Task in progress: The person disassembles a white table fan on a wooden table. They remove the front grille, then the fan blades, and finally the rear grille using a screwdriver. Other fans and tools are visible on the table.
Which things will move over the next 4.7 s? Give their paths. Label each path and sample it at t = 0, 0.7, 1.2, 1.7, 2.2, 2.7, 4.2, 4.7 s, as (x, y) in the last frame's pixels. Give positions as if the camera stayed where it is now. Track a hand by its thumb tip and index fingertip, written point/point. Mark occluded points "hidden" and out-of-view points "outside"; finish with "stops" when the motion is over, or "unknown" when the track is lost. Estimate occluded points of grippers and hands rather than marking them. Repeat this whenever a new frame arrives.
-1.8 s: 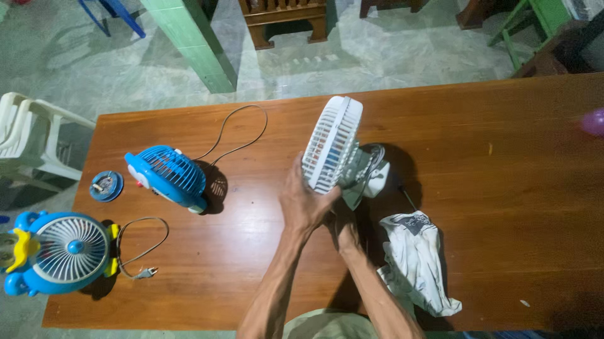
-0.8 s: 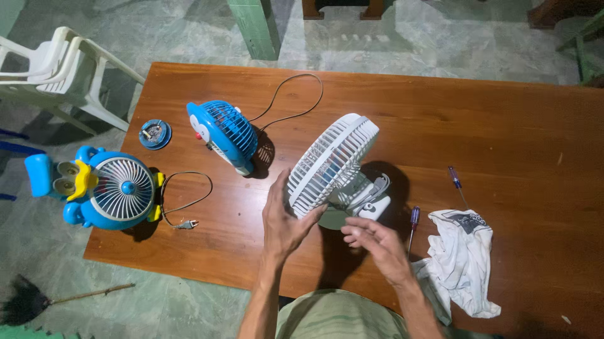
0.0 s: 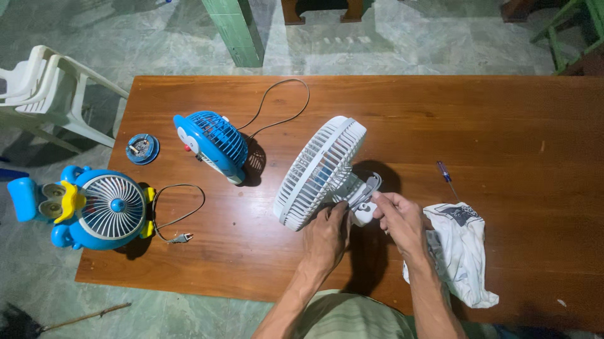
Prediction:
grey power cord with plug: (364, 193) (359, 195) (357, 205) (358, 212) (356, 217) (364, 208) (398, 183) (370, 193)
left hand: (348, 214)/(344, 202) (340, 220)/(337, 209) (327, 237)/(320, 231) (322, 237)/(322, 227) (332, 247)/(327, 229) (314, 226)/(323, 219) (328, 229)/(329, 219) (375, 196)/(367, 180)
right hand: (377, 196)/(372, 203) (372, 193)/(372, 202) (384, 199)/(378, 204) (392, 214)/(384, 224) (374, 229)/(367, 232) (395, 202)/(387, 198) (406, 186)/(400, 178) (375, 224)/(372, 217)

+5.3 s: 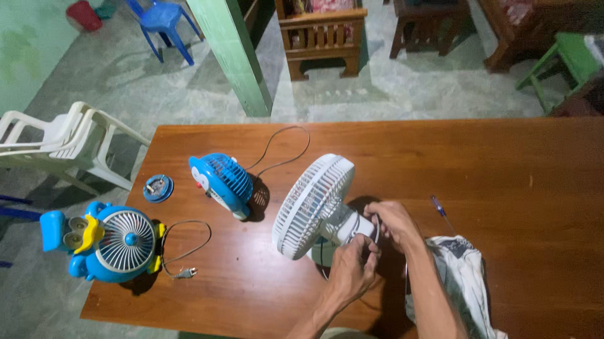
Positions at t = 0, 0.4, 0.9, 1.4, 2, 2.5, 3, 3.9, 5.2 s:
grey power cord with plug: (376, 229) (375, 240) (391, 260) (349, 270) (257, 280) (298, 257) (370, 252) (347, 243) (259, 263)
left hand: (373, 253)/(372, 250) (368, 264)/(369, 262) (346, 298)/(351, 294) (326, 308)/(333, 283) (262, 292)/(265, 287) (303, 258)/(303, 253) (310, 244)/(311, 237) (308, 249)/(304, 248) (292, 234)/(296, 231)
right hand: (370, 208)/(371, 217) (370, 207)/(366, 207) (403, 228)/(400, 229) (341, 303)/(339, 296) (310, 326)/(314, 313) (327, 305)/(333, 296) (333, 302)/(337, 287) (318, 263)/(322, 252) (366, 238)/(373, 240)

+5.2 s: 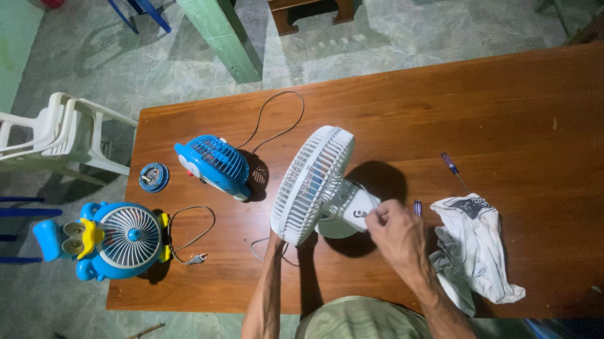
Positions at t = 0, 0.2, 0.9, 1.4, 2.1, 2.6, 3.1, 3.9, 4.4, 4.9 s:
white table fan: (321, 190) (321, 190) (321, 190) (321, 190) (321, 190) (321, 190) (321, 190) (321, 190) (321, 190) (345, 189)
grey power cord with plug: (264, 247) (387, 193) (375, 180) (395, 214) (378, 109) (482, 204) (398, 239) (397, 190) (403, 203) (412, 211)
left hand: (295, 210)/(298, 206) (291, 214)/(291, 212) (302, 201)/(307, 203) (291, 223)/(296, 229) (266, 145)/(260, 151) (460, 214)/(455, 194) (451, 223)/(449, 198) (336, 234)/(331, 232) (328, 230)/(294, 225) (343, 220)/(288, 194)
right hand: (373, 210)/(380, 212) (392, 189)/(397, 191) (385, 169)/(389, 177) (391, 167)/(393, 173) (422, 156)/(421, 154) (525, 199)/(463, 180) (441, 183)/(432, 189) (422, 149)/(421, 151) (420, 171)/(420, 160) (404, 209)/(383, 200)

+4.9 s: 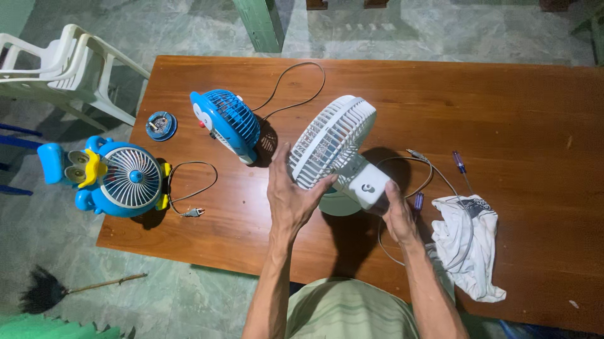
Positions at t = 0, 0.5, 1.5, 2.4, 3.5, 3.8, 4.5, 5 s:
white table fan: (340, 153) (330, 160) (289, 178) (287, 182) (338, 190) (341, 195) (332, 199) (332, 201)
left hand: (333, 179)/(284, 144) (321, 187)/(283, 153) (270, 217)/(243, 209) (281, 233)/(253, 220) (288, 226)/(295, 200) (292, 227)/(301, 211) (286, 228)/(291, 216) (283, 228)/(295, 219)
right hand: (393, 184)/(374, 175) (371, 192)/(364, 177) (317, 182)/(332, 157) (316, 194)/(327, 159) (362, 215)/(357, 196) (363, 205)/(359, 192) (356, 204)/(351, 197) (374, 221)/(363, 214)

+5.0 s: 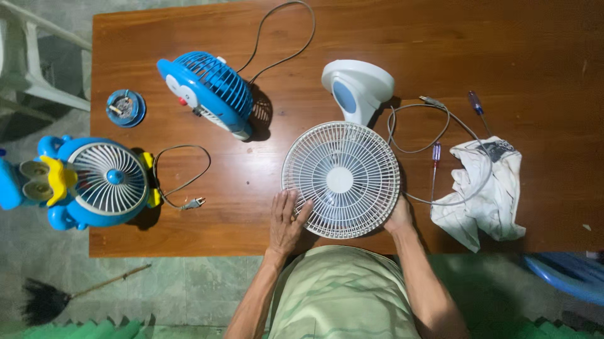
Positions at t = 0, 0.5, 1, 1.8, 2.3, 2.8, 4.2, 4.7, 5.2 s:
white table fan: (342, 169) (348, 160) (353, 158) (346, 152) (346, 152) (346, 152) (346, 152) (353, 174) (347, 174)
white cloth with dark print: (481, 192) (481, 192) (481, 192) (493, 177) (470, 180) (464, 183) (464, 204) stops
purple-handled screwdriver: (479, 110) (479, 110) (479, 110) (479, 110) (479, 110) (492, 102) (457, 195) (407, 295) (375, 311)
left hand: (297, 212)/(310, 202) (310, 207)/(320, 196) (325, 218)/(333, 191) (473, 184)/(477, 175) (461, 172)/(482, 149) (437, 171)/(458, 153) (288, 208)/(284, 203) (319, 243)/(321, 228) (325, 242)/(326, 227)
right hand: (390, 183)/(376, 177) (411, 159)/(386, 155) (451, 176)/(455, 173) (435, 195)/(442, 181) (455, 179)/(456, 173) (502, 139)/(501, 139) (451, 194)/(454, 192) (418, 286)/(414, 278) (382, 304)/(382, 299)

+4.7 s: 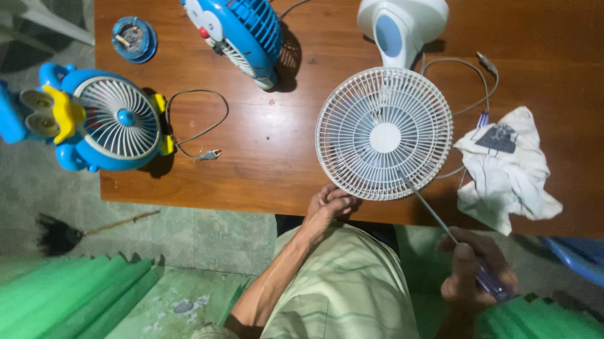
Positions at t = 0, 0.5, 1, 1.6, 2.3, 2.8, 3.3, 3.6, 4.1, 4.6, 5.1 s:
white table fan: (385, 128) (377, 129) (375, 127) stops
purple-handled screwdriver: (462, 250) (418, 272) (407, 259) (402, 249) (382, 258) (379, 273) (392, 245) (391, 246) (381, 272) (385, 272) (391, 236)
right hand: (463, 243)/(455, 235) (416, 259)/(416, 254) (404, 243)/(404, 238) (398, 232)/(398, 228) (369, 238)/(375, 231) (368, 249)/(372, 236) (380, 215)/(373, 217) (379, 215)/(373, 217) (373, 240)/(370, 231) (375, 240)/(371, 230) (380, 207)/(372, 215)

